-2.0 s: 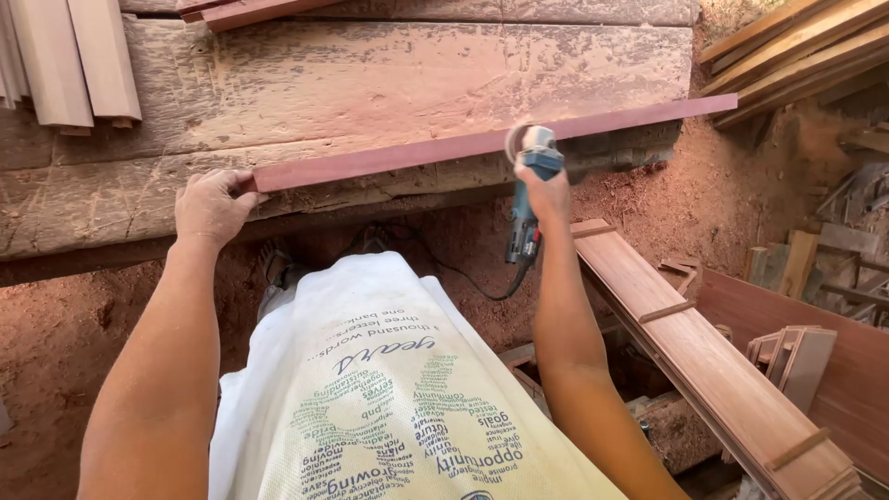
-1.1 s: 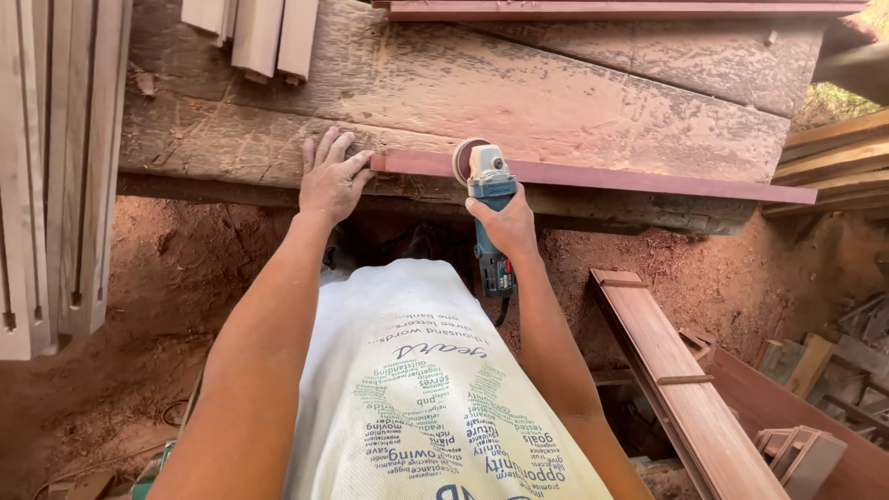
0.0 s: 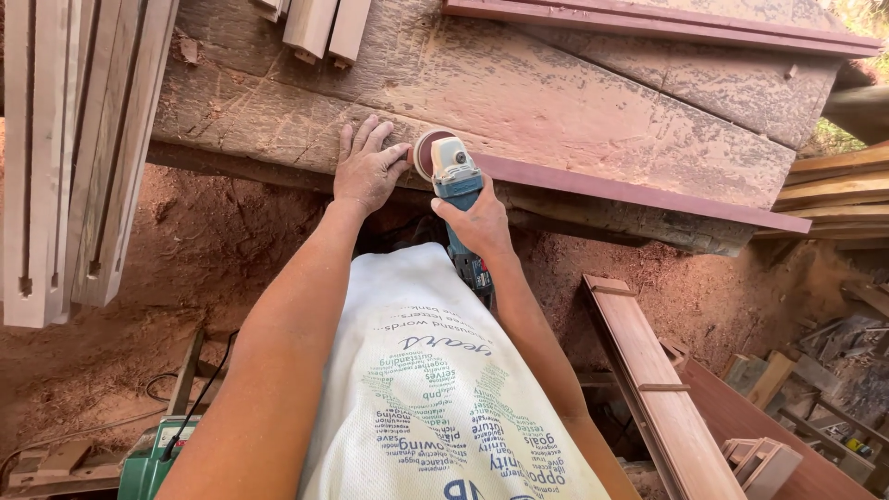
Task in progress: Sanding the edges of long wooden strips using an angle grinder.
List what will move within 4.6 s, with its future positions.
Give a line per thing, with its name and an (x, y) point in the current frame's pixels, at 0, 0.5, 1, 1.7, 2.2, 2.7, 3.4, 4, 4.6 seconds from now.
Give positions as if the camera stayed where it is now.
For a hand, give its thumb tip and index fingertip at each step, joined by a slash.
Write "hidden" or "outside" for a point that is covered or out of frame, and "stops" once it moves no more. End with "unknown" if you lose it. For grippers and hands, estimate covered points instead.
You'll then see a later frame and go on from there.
blue angle grinder: (460, 206) (528, 216) (492, 208) (485, 212) (546, 231) (594, 243) (602, 245) (545, 227) (580, 241)
long reddish wooden strip: (611, 189) (615, 187) (614, 186) (621, 192) (647, 206) (656, 210) stops
left hand: (410, 163)/(407, 148) (406, 162)/(405, 146) (405, 160)/(404, 144) (401, 159)/(400, 142) (410, 162)/(409, 146) (422, 167)/(418, 150) (426, 167)/(420, 151) (432, 169)/(428, 153) (432, 174)/(430, 156)
right hand: (436, 204)/(474, 173) (510, 205)/(536, 196) (473, 199)/(502, 185) (466, 201)/(505, 183) (535, 216)/(563, 206) (589, 229)/(609, 220) (598, 235)/(614, 230) (533, 222)/(560, 205) (576, 233)/(595, 221)

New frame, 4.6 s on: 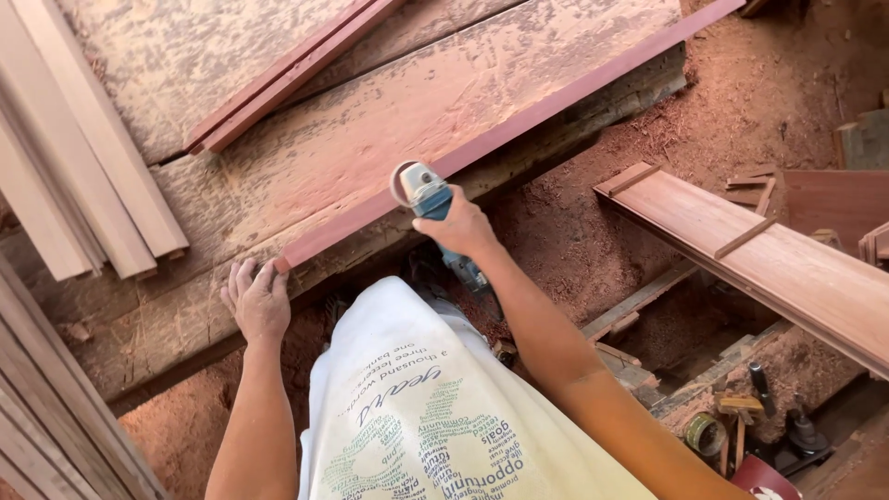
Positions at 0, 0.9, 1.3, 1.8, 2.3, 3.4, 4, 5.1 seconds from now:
blue angle grinder: (440, 222) (545, 164) (587, 144) (555, 249) (531, 222) (406, 215) (324, 249) (263, 274)
long reddish wooden strip: (517, 124) (527, 125) (520, 128) (508, 132) (482, 132) (428, 138) (387, 148) (370, 152)
left hand: (283, 274)/(274, 262) (286, 279)/(270, 269) (303, 291)/(253, 269) (305, 254)/(284, 235) (289, 263)/(268, 244) (239, 268)/(232, 256) (228, 264)/(224, 253) (236, 262)/(231, 250)
right hand: (418, 225)/(449, 189) (527, 159)/(550, 141) (572, 128)/(593, 120) (539, 237)/(553, 225) (515, 210)/(537, 196) (377, 211)/(410, 181) (292, 255)/(326, 216) (235, 288)/(266, 238)

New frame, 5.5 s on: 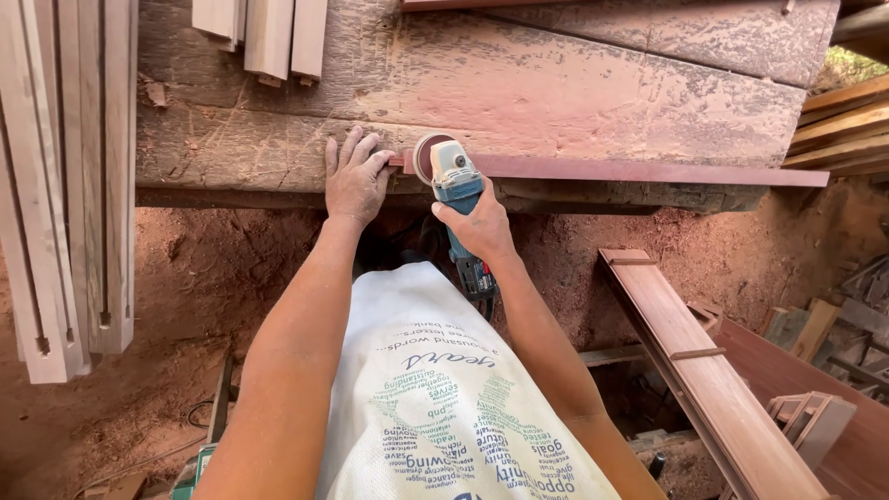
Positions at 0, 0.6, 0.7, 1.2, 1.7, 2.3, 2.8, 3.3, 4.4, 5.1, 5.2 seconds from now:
blue angle grinder: (463, 210) (572, 219) (586, 220) (495, 226) (455, 224) (520, 225) (459, 227) (474, 233) (614, 219) (673, 222) (680, 222)
long reddish wooden strip: (611, 171) (617, 169) (619, 169) (611, 174) (603, 173) (618, 170) (618, 170) (640, 176) (622, 174) (609, 176) (614, 175)
left hand: (387, 170)/(390, 156) (388, 170)/(387, 157) (389, 177)/(390, 162) (391, 183)/(393, 170) (392, 183)/(393, 169) (392, 182)/(393, 169) (389, 179)/(391, 167) (392, 181)/(395, 170) (404, 178)/(401, 165) (389, 182)/(384, 171) (386, 182)/(383, 169)
right hand: (437, 209)/(473, 176) (553, 206)/(576, 196) (572, 200)/(589, 192) (478, 222)/(506, 203) (432, 224)/(464, 193) (502, 216)/(527, 204) (436, 225)/(475, 194) (453, 229)/(492, 198) (604, 213)/(625, 194) (666, 208)/(679, 202) (676, 206)/(682, 203)

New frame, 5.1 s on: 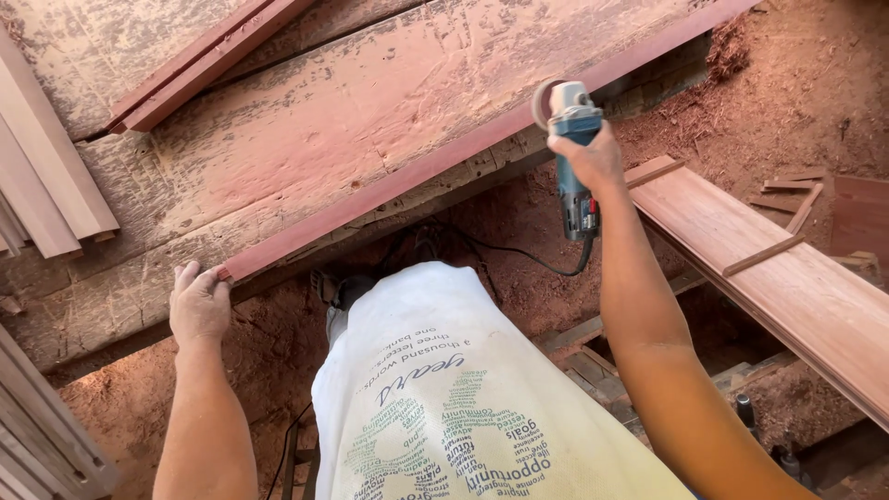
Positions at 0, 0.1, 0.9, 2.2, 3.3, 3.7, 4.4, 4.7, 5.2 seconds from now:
blue angle grinder: (575, 156) (582, 152) (457, 207) (396, 235) (561, 140) (624, 120) (656, 117) (624, 121) (551, 144)
long reddish wooden strip: (495, 131) (498, 127) (482, 132) (467, 140) (474, 133) (485, 124) (377, 175) (377, 182) (364, 183)
left hand: (229, 278)/(224, 269) (225, 280)/(220, 269) (218, 276)/(216, 266) (219, 271)/(218, 257) (182, 280)/(174, 265) (199, 239)/(190, 235) (324, 222)/(289, 187) (299, 240)/(254, 208) (305, 237)/(262, 210)
right hand: (549, 147)/(579, 124) (558, 139)/(581, 125) (429, 205)/(461, 173) (370, 247)/(405, 194) (542, 136)/(573, 103) (601, 112)/(626, 94) (639, 106)/(657, 95) (604, 109)/(624, 94) (526, 139)/(552, 111)

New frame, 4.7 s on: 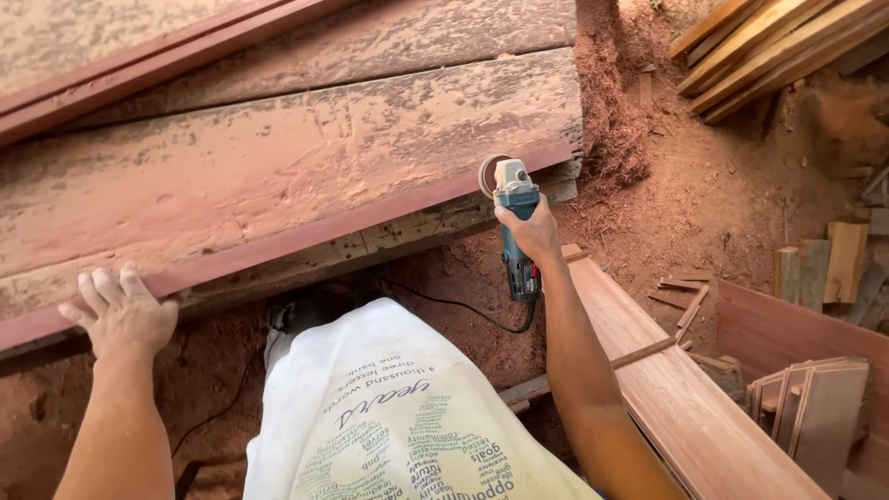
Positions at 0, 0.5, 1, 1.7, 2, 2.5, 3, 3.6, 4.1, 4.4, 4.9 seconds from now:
blue angle grinder: (518, 224) (447, 239) (356, 268) (247, 306) (332, 281) (429, 244) (498, 221) (553, 198) (466, 234) (431, 244) (356, 267)
long reddish wooden strip: (278, 244) (261, 246) (231, 249) (201, 256) (215, 252) (251, 240) (268, 236) (262, 240) (267, 238) (276, 233) (267, 236)
left hand: (173, 301)/(120, 261) (180, 299)/(130, 265) (181, 289)/(136, 256) (172, 292)/(137, 248) (172, 293)/(142, 252) (174, 294)/(140, 258) (172, 295)/(129, 260) (177, 295)/(138, 262) stops
right hand: (499, 212)/(521, 198) (422, 232)/(451, 206) (326, 269)/(364, 225) (215, 320)/(259, 260) (301, 286)/(344, 239) (404, 241)/(439, 207) (476, 212)/(503, 191) (539, 176)/(559, 171) (441, 224)/(473, 205) (407, 242)/(441, 211) (327, 272)/(370, 227)

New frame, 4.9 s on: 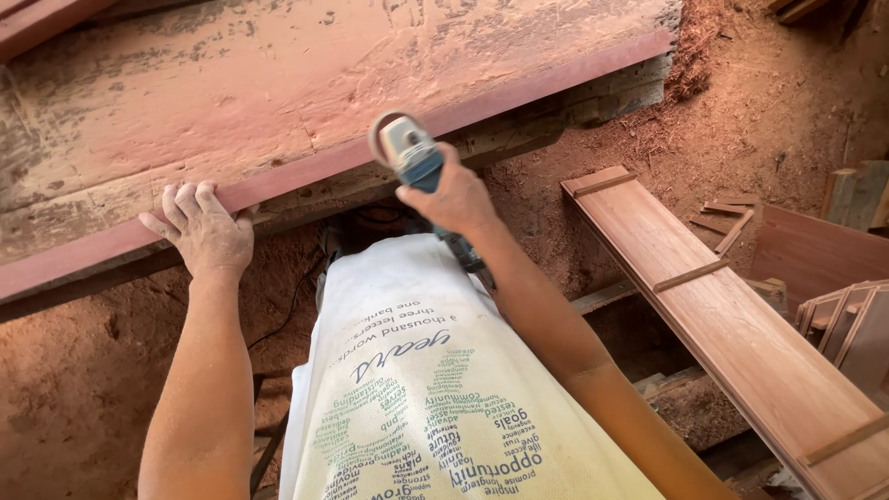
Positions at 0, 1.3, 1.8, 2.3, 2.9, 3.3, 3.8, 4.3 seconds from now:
blue angle grinder: (428, 187) (584, 127) (631, 116) (643, 113) (606, 123) (539, 145) (549, 144) (644, 121)
long reddish wooden strip: (326, 162) (336, 159) (345, 169) (380, 143) (367, 146) (350, 145) (363, 145) (363, 142)
left hand: (245, 223)/(209, 186) (236, 215)/(182, 187) (236, 229)/(196, 214) (384, 173)/(337, 125) (380, 167)/(350, 120) (386, 162)/(356, 115) (405, 145)/(355, 112) (404, 151)/(340, 118)
right hand: (400, 191)/(439, 145) (570, 115)/(600, 98) (620, 98)/(644, 90) (636, 93)/(650, 89) (592, 109)/(617, 95) (522, 145)/(552, 111) (532, 141)/(556, 109) (631, 108)/(653, 92)

